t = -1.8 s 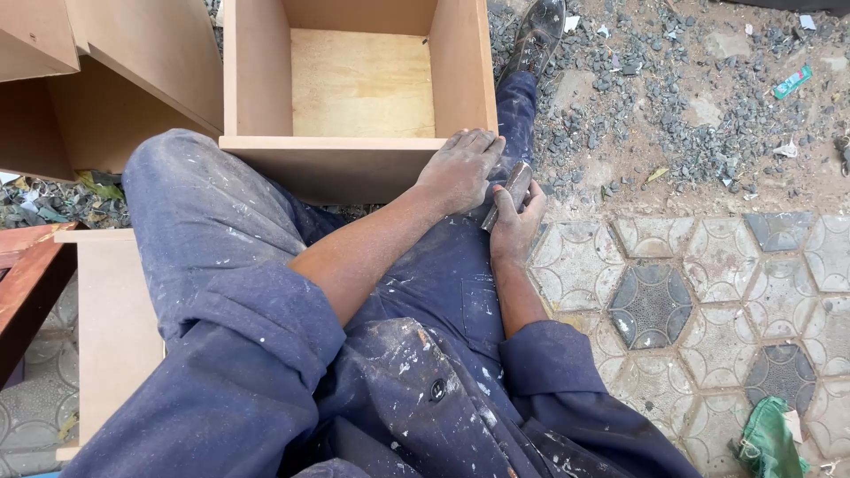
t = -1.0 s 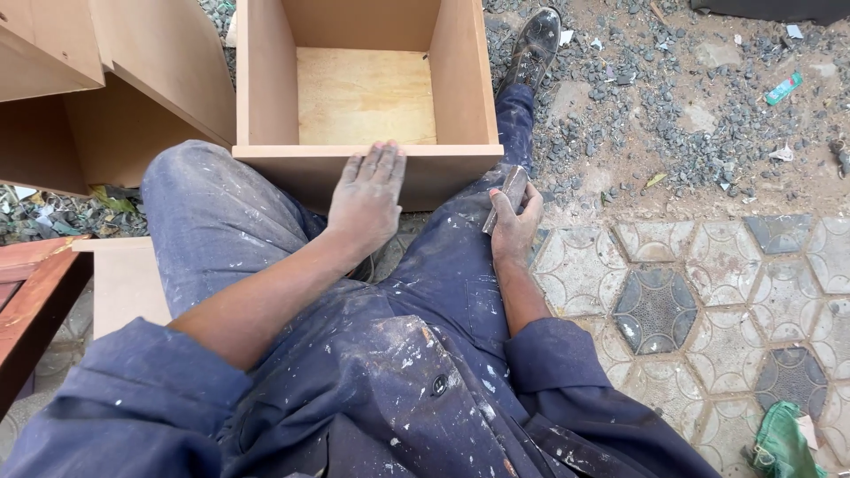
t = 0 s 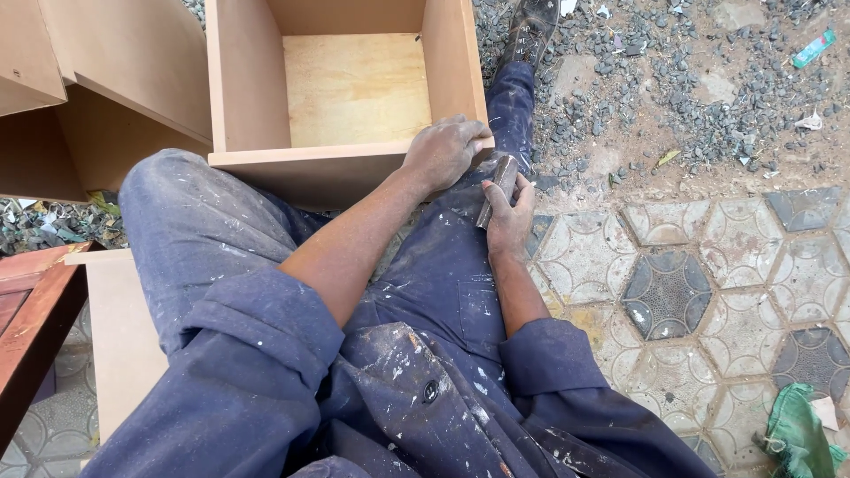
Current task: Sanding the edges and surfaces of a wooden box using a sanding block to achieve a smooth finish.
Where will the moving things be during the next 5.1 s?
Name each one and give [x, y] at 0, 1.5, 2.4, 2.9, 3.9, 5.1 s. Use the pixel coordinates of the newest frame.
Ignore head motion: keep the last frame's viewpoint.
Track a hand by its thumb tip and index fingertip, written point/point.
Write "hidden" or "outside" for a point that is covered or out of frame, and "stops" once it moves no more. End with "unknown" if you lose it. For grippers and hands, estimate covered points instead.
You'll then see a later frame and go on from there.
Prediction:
sanding block: [499, 187] [502, 153] [420, 155] [386, 159] [366, 161] [368, 156]
left hand: [479, 144]/[488, 141] [462, 143]/[454, 150] [352, 163]/[343, 146] [350, 162]/[336, 150] stops
right hand: [485, 183]/[512, 173] [494, 153]/[492, 155] [414, 185]/[422, 145] [385, 191]/[390, 153] [369, 194]/[371, 151] [377, 190]/[372, 146]

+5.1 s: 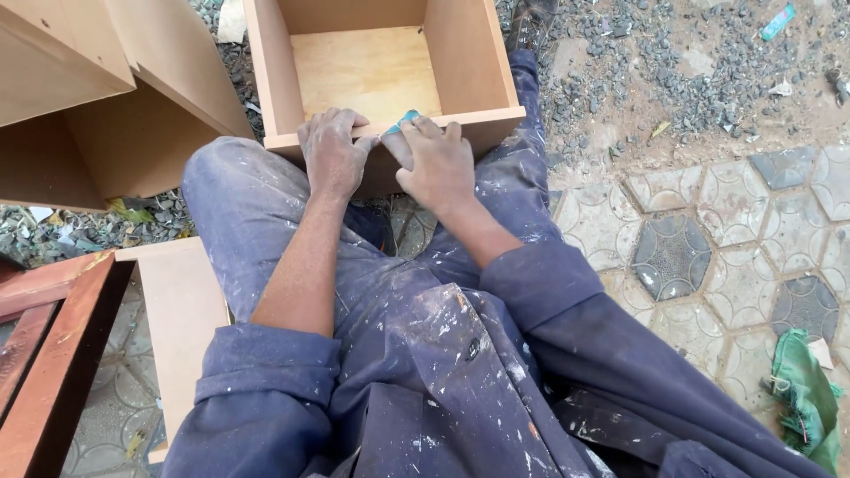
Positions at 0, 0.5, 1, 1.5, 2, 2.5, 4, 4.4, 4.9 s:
open wooden drawer box: [379, 86] [376, 81] [373, 99] [360, 114] [378, 109] [370, 110] [379, 111] [369, 102] [376, 97]
sanding block: [401, 135] [425, 129] [504, 124] [517, 126] [530, 152] [536, 153] [515, 144] [400, 154] [436, 144]
left hand: [379, 142]/[364, 129] [379, 143]/[367, 129] [373, 136]/[364, 126] [354, 143]/[352, 131] [426, 168]/[423, 117] [506, 156]/[519, 134] [375, 144]/[364, 145] [371, 143]/[362, 149] [380, 147]/[366, 146]
right hand: [411, 169]/[404, 126] [428, 158]/[422, 125] [497, 149]/[507, 110] [502, 147]/[524, 110] [505, 164]/[553, 131] [510, 168]/[556, 135] [486, 165]/[530, 123] [392, 184]/[406, 130] [438, 173]/[434, 130]

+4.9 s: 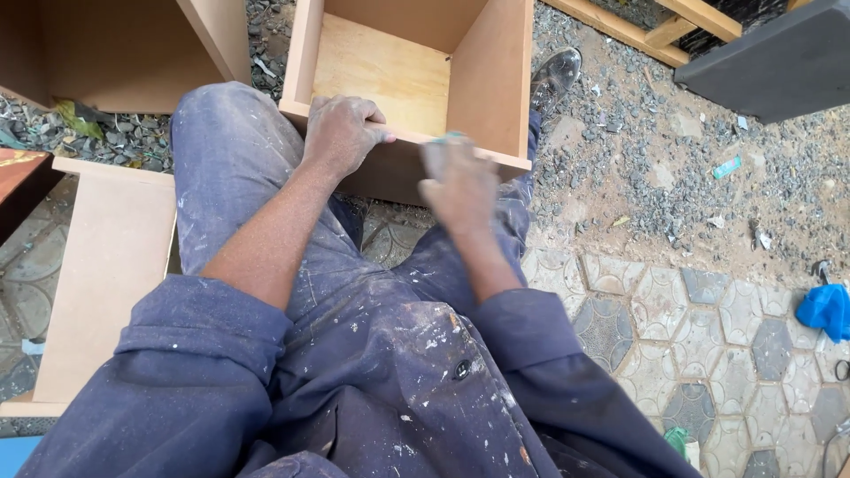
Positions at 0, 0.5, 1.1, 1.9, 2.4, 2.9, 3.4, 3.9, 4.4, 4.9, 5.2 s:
open wooden drawer box: [405, 90] [400, 87] [406, 85] [413, 87] [415, 88] [420, 80] [420, 77] [413, 87] [416, 89] stops
sanding block: [442, 155] [527, 183] [557, 191] [441, 166] [439, 165] [483, 177] [518, 184] [515, 180] [468, 172] [493, 179] [481, 182]
right hand: [435, 182]/[445, 142] [513, 200]/[528, 166] [539, 207]/[565, 182] [444, 197]/[444, 154] [436, 196]/[444, 157] [481, 205]/[489, 165] [507, 206]/[524, 173] [508, 202]/[523, 170] [464, 206]/[476, 162] [484, 206]/[504, 169] [477, 214]/[491, 173]

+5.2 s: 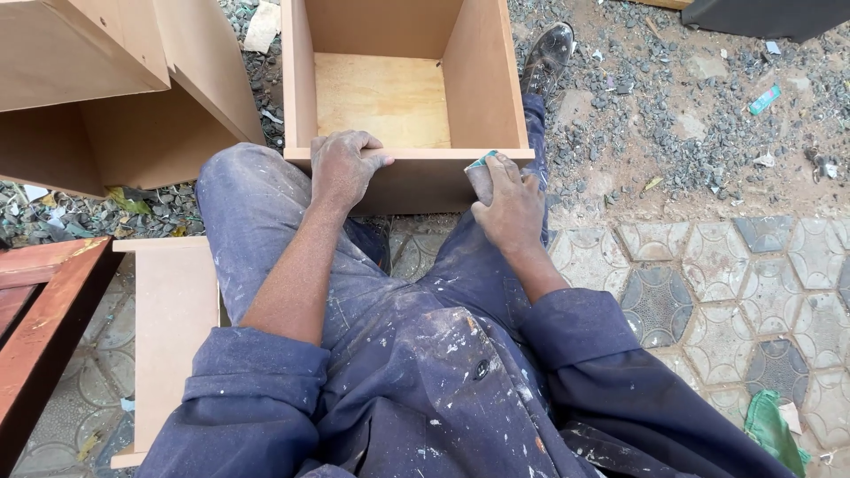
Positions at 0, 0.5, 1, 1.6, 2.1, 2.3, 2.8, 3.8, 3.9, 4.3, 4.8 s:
sanding block: [482, 175] [507, 166] [498, 145] [515, 153] [561, 171] [542, 163] [525, 160] [426, 169] [418, 171] [538, 188] [547, 194]
left hand: [389, 162]/[380, 154] [391, 162]/[380, 156] [391, 163]/[379, 154] [392, 164]/[380, 155] [391, 164]/[381, 154] [391, 162]/[383, 153] [390, 160]/[381, 153] [390, 160]/[382, 153] [389, 161]/[381, 151] [441, 198]/[445, 146] [511, 200]/[528, 168]
right hand: [485, 208]/[490, 164] [508, 195]/[514, 156] [505, 164]/[499, 147] [513, 177]/[510, 145] [549, 183]/[574, 153] [526, 178]/[559, 141] [520, 183]/[525, 151] [436, 202]/[433, 162] [428, 207]/[424, 162] [517, 202]/[546, 169] [533, 190]/[552, 177]

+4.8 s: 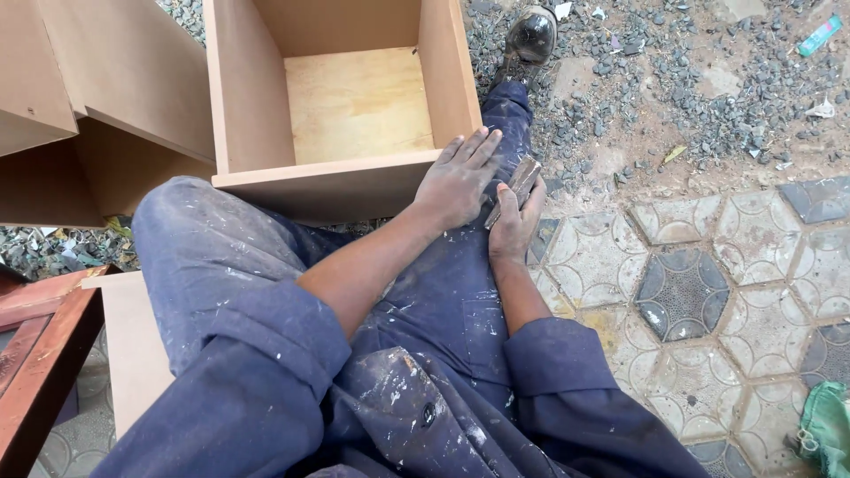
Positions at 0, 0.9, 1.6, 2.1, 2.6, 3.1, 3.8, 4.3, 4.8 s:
open wooden drawer box: [351, 106] [346, 105] [339, 106] [349, 110] [353, 114] [352, 113] [372, 101] [364, 103] [384, 122]
sanding block: [517, 187] [500, 175] [495, 160] [463, 189] [464, 182] [483, 172] [429, 160] [397, 173] [361, 189]
left hand: [480, 196]/[496, 158] [440, 155]/[432, 151] [441, 159]/[427, 161] [360, 177]/[341, 163] [337, 185]/[308, 173] [354, 190]/[339, 184] [330, 178]/[316, 175] stops
right hand: [497, 185]/[524, 166] [479, 187]/[490, 155] [484, 176]/[479, 161] [448, 214]/[474, 165] [442, 201]/[478, 151] [462, 200]/[483, 149] [419, 189]/[440, 141] [386, 199]/[396, 155] [360, 219]/[359, 173]

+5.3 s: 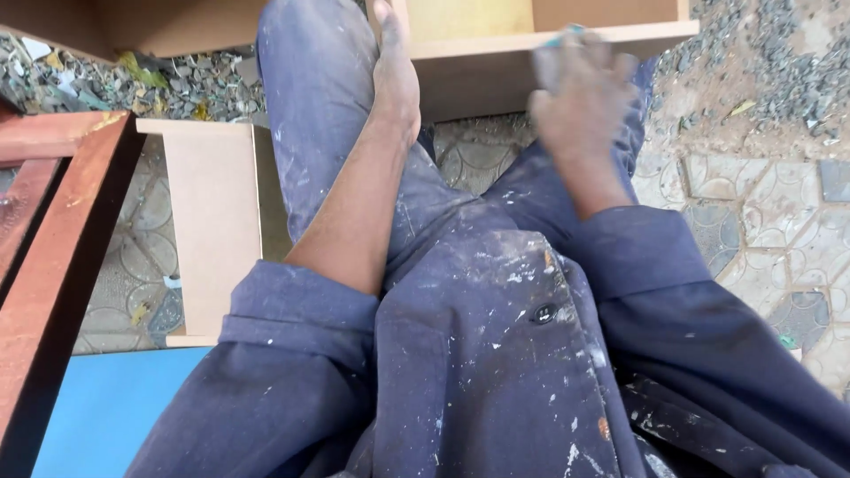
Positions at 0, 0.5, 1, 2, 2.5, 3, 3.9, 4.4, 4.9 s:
open wooden drawer box: [518, 40] [522, 50] [520, 31] [511, 21] [510, 16] [511, 18] [510, 18] stops
sanding block: [558, 57] [569, 83] [519, 88] [457, 99] [453, 107] [442, 109] [487, 95] [462, 95] [521, 91]
left hand: [376, 14]/[403, 28] [373, 27]/[393, 19] [364, 31]/[415, 22] [364, 35]/[430, 26] [369, 32]/[434, 25] [362, 34]/[425, 26] [366, 34]/[417, 28] [369, 29]/[429, 28] [374, 10]/[405, 35]
right hand: [554, 91]/[570, 35] [581, 117]/[578, 75] [541, 126]/[528, 72] [474, 136]/[458, 82] [464, 137]/[447, 85] [458, 141]/[438, 87] [493, 130]/[466, 91] [475, 127]/[456, 76] [519, 127]/[514, 71]

